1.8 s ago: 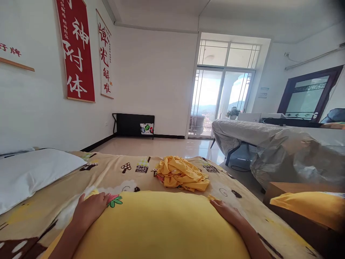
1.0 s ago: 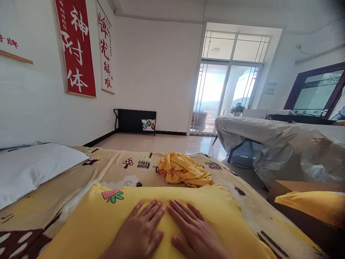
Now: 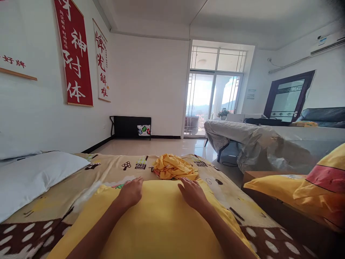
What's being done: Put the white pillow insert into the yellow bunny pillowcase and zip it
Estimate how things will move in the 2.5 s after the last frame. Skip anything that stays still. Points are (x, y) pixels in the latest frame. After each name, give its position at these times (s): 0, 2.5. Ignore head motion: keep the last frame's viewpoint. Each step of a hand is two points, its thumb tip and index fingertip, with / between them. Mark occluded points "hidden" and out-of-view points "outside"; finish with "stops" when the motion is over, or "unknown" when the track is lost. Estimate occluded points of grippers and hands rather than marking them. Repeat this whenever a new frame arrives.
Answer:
stuffed yellow pillow with carrot print: (156, 219) outside
left hand: (137, 188)/(144, 181) outside/(118, 230)
right hand: (180, 184)/(178, 180) (193, 256)/(190, 225)

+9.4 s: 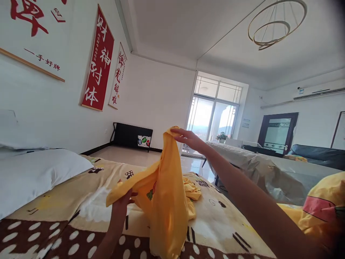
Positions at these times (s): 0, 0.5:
yellow bunny pillowcase: (164, 198) (153, 220)
left hand: (130, 188)/(126, 183) (110, 190)/(105, 185)
right hand: (173, 137)/(169, 130) (183, 193)/(177, 195)

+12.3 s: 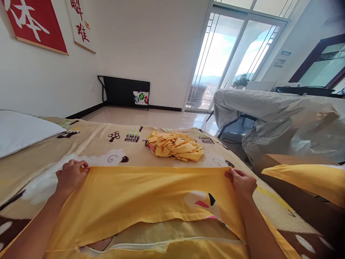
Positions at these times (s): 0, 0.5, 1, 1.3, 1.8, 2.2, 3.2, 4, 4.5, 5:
left hand: (86, 163)/(86, 168) (87, 162)/(90, 166) (85, 167)/(78, 171) (82, 164)/(82, 169) (84, 164)/(86, 167) (137, 231)/(149, 206) (128, 219)/(135, 220) (158, 222)/(167, 207) (157, 218)/(168, 203) (150, 183)/(152, 180)

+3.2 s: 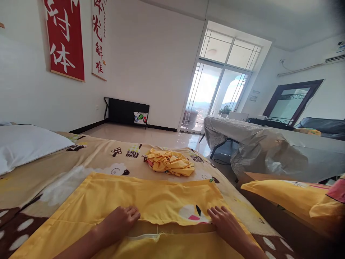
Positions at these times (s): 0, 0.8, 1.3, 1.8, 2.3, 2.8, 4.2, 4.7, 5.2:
yellow bunny pillowcase: (154, 219) (152, 219) (152, 222) (155, 221) (153, 220) (153, 220) (150, 221) (149, 217) (150, 211)
left hand: (130, 220)/(135, 223) (154, 225)/(162, 213) (154, 222)/(163, 210) (149, 191)/(150, 190) (135, 200)/(138, 188) (128, 191)/(130, 183) (99, 190)/(99, 180) (96, 191)/(98, 181) (96, 186)/(98, 178)
right hand: (218, 219)/(209, 219) (156, 250)/(152, 235) unknown

